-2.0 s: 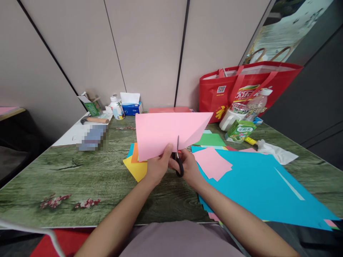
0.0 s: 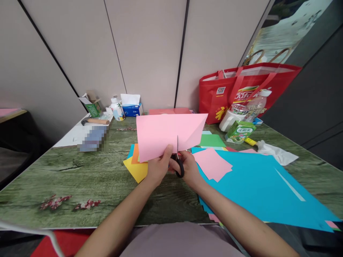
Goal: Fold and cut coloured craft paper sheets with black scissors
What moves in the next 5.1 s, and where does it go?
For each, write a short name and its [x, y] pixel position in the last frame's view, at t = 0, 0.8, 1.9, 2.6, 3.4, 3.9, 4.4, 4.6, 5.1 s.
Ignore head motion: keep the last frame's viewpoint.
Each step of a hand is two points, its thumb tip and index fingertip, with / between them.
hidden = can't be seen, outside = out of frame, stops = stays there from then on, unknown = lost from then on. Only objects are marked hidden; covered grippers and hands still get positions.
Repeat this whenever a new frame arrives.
black scissors: [178, 159] [180, 180] [191, 149] [170, 165] [173, 162] stops
pink paper sheet: [168, 135] [149, 125] [173, 135] [152, 130] [160, 133] stops
left hand: [173, 146]/[173, 159] [155, 134]/[153, 140] [187, 157]/[178, 141] [158, 134]/[157, 132] [165, 139]/[164, 144] stops
right hand: [165, 160]/[168, 155] [180, 190]/[166, 183] [186, 141]/[187, 140] [160, 175]/[162, 165] [163, 171]/[168, 158] [163, 172]/[169, 159] [163, 172]/[167, 158] stops

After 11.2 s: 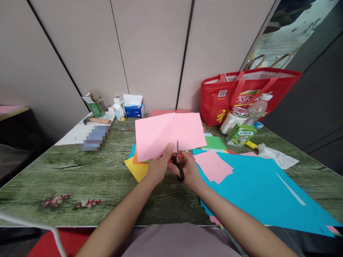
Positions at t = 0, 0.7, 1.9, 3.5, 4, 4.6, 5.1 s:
pink paper sheet: [170, 135] [170, 135] [170, 134] [175, 137] [175, 136] [175, 136] [179, 139]
left hand: [171, 145]/[172, 146] [171, 145]/[172, 146] [172, 145]/[171, 146] [175, 146]/[173, 149] [175, 146]/[173, 149] [176, 147]/[178, 157] [177, 149]/[177, 156]

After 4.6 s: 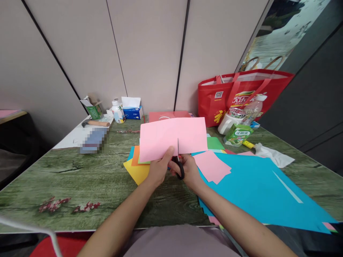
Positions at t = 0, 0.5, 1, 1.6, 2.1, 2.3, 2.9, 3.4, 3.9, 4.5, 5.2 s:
black scissors: [178, 161] [181, 160] [181, 160] [181, 160] [181, 160] [181, 160] [187, 157] [208, 138] [217, 135] [221, 135] [210, 138]
pink paper sheet: [173, 138] [176, 141] [177, 141] [177, 141] [177, 141] [177, 141] [149, 133] [167, 137] [174, 141] [152, 139] [155, 140]
small pink paper square: hidden hidden hidden hidden hidden hidden hidden hidden hidden [196, 137] [190, 145]
left hand: [174, 149]/[175, 159] [174, 151]/[175, 158] [175, 151]/[175, 160] [174, 151]/[176, 160] [175, 151]/[178, 167] [175, 151]/[178, 167] [155, 138]/[152, 132] [164, 141]/[155, 129] [151, 136]/[150, 134] [145, 133]/[144, 130] [147, 133]/[146, 129]
right hand: [165, 163]/[169, 161] [166, 161]/[171, 161] [167, 160]/[171, 160] [167, 160]/[171, 161] [167, 161]/[174, 165] [167, 161]/[173, 164] [177, 164]/[176, 159] [194, 140]/[197, 136] [202, 136]/[207, 131] [207, 134]/[210, 129] [199, 137]/[205, 133]

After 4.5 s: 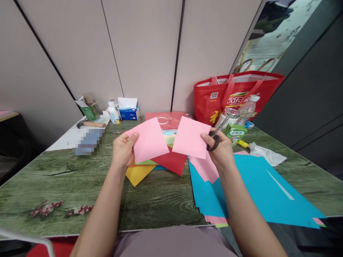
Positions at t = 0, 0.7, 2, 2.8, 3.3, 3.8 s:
black scissors: [215, 135] [206, 139] [186, 160] stops
pink paper sheet: [148, 140] [150, 140] [162, 142] stops
small pink paper square: [191, 138] [186, 146] hidden hidden hidden hidden
left hand: [141, 134]/[139, 131] [143, 134]/[142, 130] [163, 148]/[161, 148] stops
right hand: [202, 135]/[205, 129] [195, 138]/[201, 133] [170, 161]/[168, 150] stops

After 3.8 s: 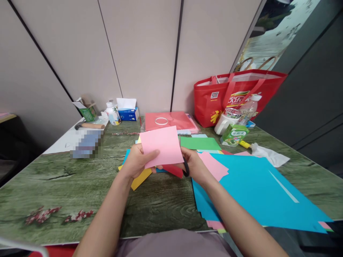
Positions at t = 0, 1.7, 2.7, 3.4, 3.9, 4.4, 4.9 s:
black scissors: [185, 166] [234, 140] [186, 152] [181, 165] [182, 164] [185, 152] [184, 162]
pink paper sheet: [162, 147] [164, 151] [160, 139] [163, 145] stops
small pink paper square: hidden [217, 126] [213, 168] stops
left hand: [163, 153]/[161, 152] [163, 155]/[163, 151] [157, 142]/[157, 144] [157, 145]/[158, 151] stops
right hand: [169, 166]/[168, 153] [227, 129]/[231, 131] [173, 154]/[177, 147] [167, 164]/[166, 155] [166, 163]/[171, 160] [174, 152]/[176, 153] [169, 165]/[167, 154]

